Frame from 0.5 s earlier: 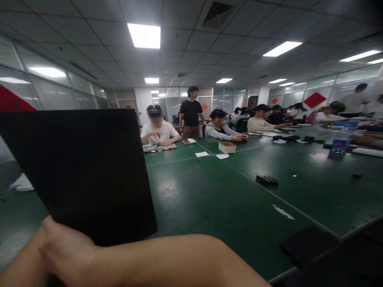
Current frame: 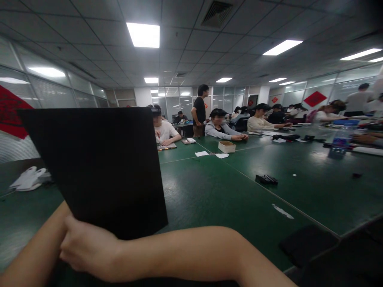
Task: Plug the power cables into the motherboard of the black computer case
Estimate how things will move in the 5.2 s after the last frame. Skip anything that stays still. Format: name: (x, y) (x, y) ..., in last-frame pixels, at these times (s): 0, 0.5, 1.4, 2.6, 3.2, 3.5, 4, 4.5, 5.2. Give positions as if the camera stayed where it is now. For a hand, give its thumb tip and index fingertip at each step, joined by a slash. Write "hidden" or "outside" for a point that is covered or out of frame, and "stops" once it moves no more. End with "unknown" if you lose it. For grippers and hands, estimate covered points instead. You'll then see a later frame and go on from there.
black computer case: (102, 169) (151, 156) (159, 155) (156, 157) stops
multicolored power cable bundle: (179, 168) (179, 168) (179, 168) (169, 153) (174, 143) (177, 155) (180, 156) (179, 158) (179, 161)
right hand: (88, 239)/(93, 221) (179, 202)/(177, 181) (196, 169)/(202, 168) (184, 164)/(184, 163) (166, 154)/(177, 159) (167, 152)/(177, 157) (163, 144)/(171, 153) (165, 147)/(167, 153) (170, 154)/(169, 156)

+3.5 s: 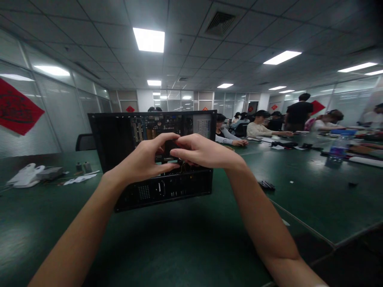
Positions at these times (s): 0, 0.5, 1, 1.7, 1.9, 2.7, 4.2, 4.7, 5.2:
multicolored power cable bundle: (177, 158) (180, 159) (179, 161) (179, 163) (178, 157) (174, 154) (172, 167) (172, 167) (167, 165)
left hand: (175, 166)/(178, 138) (174, 161)/(177, 135) (169, 159)/(174, 138) (170, 158)/(174, 139) (167, 148)/(170, 135) (164, 146)/(166, 141) (164, 162)/(168, 163) stops
right hand: (168, 155)/(177, 160) (164, 147)/(172, 155) (166, 150)/(168, 155) (170, 156)/(170, 158) (169, 148)/(169, 151) (172, 138)/(171, 133) (180, 163)/(178, 161) (179, 165)/(177, 162) (172, 160)/(170, 159)

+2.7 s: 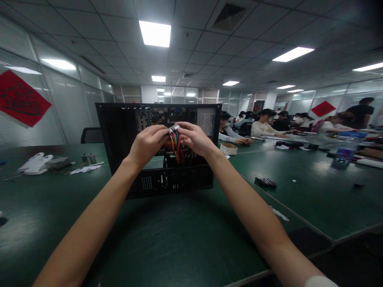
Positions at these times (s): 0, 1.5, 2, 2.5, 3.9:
multicolored power cable bundle: (177, 145) (174, 160) (174, 160) (169, 157) (172, 157)
left hand: (167, 136)/(170, 132) (166, 155)/(170, 156) stops
right hand: (175, 129)/(175, 125) (182, 157)/(180, 155) (181, 158)/(179, 156) (174, 153)/(172, 152) (180, 155)/(176, 155)

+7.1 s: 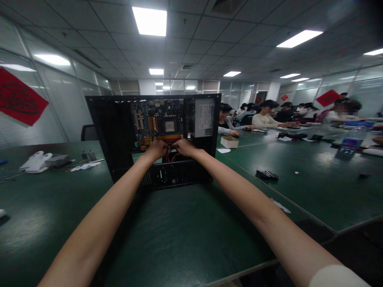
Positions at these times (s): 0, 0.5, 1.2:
left hand: (166, 149)/(168, 151) (165, 158)/(164, 164) (160, 160)/(159, 169)
right hand: (177, 149)/(171, 150) (190, 159)/(195, 159) (194, 161)/(202, 163)

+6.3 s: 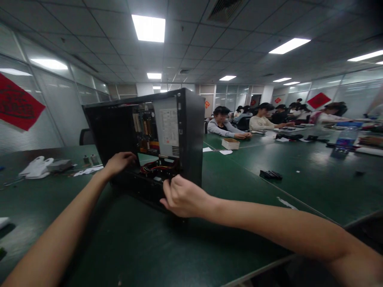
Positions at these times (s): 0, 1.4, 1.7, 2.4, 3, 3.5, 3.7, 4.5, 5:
black computer case: (147, 150) (175, 141) (172, 142) stops
multicolored power cable bundle: (157, 168) (157, 168) (157, 168) (157, 168) (157, 168) (157, 168) (157, 168) (180, 152) (179, 147)
left hand: (134, 157)/(137, 160) (177, 158)/(163, 163) unknown
right hand: (159, 203)/(169, 189) (193, 155)/(204, 153) (195, 160)/(205, 157) (197, 163)/(207, 161) (197, 163)/(207, 161) (196, 163)/(205, 163) (188, 157)/(191, 156) (174, 142)/(178, 150) (177, 145)/(176, 146)

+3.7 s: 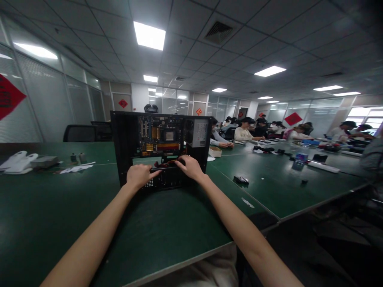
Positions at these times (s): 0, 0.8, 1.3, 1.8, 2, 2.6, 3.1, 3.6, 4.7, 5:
multicolored power cable bundle: (171, 160) (168, 158) (168, 154) (160, 156) (160, 156) (167, 159) (172, 161) (173, 162) (167, 164) (166, 165)
left hand: (162, 171)/(150, 172) (161, 171)/(148, 174) (160, 169)/(150, 167) (158, 158)/(160, 154) (156, 159)/(160, 154) (160, 156)/(164, 152) (167, 159)/(169, 162) (172, 162)/(172, 164) (158, 158)/(160, 158) (157, 159)/(159, 160)
right hand: (175, 162)/(178, 161) (165, 148)/(167, 155) (166, 151)/(166, 152) (161, 157)/(158, 155) (165, 156)/(155, 154) (175, 155)/(174, 154) (180, 160)/(182, 160) (183, 161)/(186, 161) (173, 161)/(174, 160) (173, 163)/(173, 162)

